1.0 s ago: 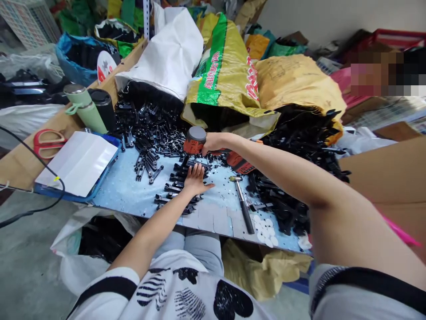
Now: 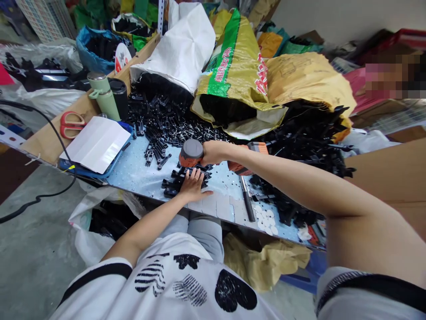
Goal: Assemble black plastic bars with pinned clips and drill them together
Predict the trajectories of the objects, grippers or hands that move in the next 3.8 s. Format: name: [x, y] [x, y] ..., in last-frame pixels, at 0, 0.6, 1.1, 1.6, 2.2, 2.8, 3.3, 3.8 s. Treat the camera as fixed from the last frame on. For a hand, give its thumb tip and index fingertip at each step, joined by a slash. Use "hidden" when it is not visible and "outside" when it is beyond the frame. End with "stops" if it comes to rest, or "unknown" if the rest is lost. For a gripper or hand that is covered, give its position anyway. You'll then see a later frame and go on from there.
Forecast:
orange and gray cordless drill: [193, 153] [181, 171] [208, 155] [218, 154] [228, 153] [219, 172] [214, 187] [286, 182]
left hand: [213, 192]/[203, 174] [212, 192]/[203, 174] [207, 185]/[198, 169] [205, 163]/[205, 154] [207, 174]/[204, 165] [197, 199]/[197, 182] [194, 199]/[197, 183] [200, 198]/[200, 192]
right hand: [203, 166]/[204, 162] [194, 180]/[195, 173] [213, 173]/[213, 169] unknown

